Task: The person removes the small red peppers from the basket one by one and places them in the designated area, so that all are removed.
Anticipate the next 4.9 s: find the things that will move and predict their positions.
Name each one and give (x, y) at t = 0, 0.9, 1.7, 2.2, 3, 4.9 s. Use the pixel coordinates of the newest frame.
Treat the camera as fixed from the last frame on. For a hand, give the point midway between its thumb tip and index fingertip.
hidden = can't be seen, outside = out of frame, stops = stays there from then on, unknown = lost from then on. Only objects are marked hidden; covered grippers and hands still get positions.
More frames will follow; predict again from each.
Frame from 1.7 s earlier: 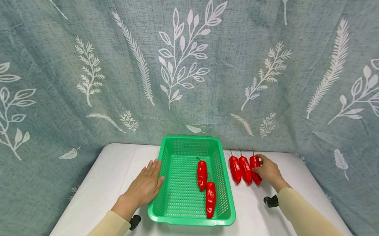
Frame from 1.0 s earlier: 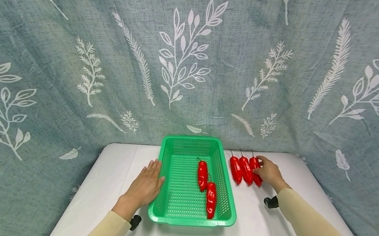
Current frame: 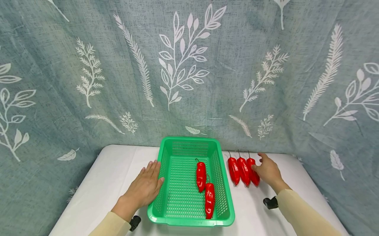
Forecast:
small red pepper: (201, 176) (201, 176) (197, 176) (192, 177) (189, 172) (190, 164)
right hand: (258, 158) (214, 148) (202, 163) (194, 164) (191, 162) (193, 154)

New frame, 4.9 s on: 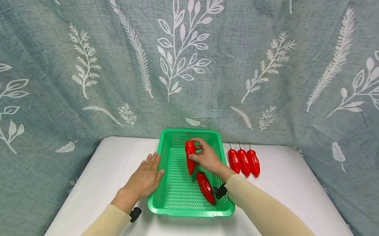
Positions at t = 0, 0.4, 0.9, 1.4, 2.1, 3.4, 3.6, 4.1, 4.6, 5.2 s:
small red pepper: (191, 157) (196, 155) (199, 154) (203, 152) (216, 149) (254, 149) (262, 152) (268, 160) (267, 163) (265, 163)
right hand: (194, 147) (199, 145) (203, 144) (207, 143) (220, 139) (257, 139) (264, 142) (272, 151) (269, 154) (267, 155)

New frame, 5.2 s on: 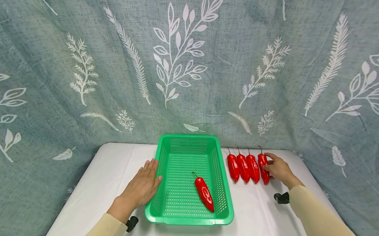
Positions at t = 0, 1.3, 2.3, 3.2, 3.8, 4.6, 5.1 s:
small red pepper: (204, 194) (204, 194) (204, 194) (204, 194) (200, 201) (193, 202) (191, 183)
right hand: (267, 159) (265, 155) (223, 150) (199, 175) (194, 185) (190, 194) (188, 175)

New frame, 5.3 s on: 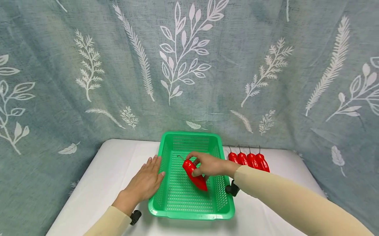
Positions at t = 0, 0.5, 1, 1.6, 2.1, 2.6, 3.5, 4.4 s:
small red pepper: (195, 175) (198, 168) (205, 162) (217, 157) (231, 152) (253, 151) (275, 160) (274, 168)
right hand: (193, 167) (197, 158) (205, 152) (219, 147) (232, 141) (252, 141) (275, 150) (275, 159)

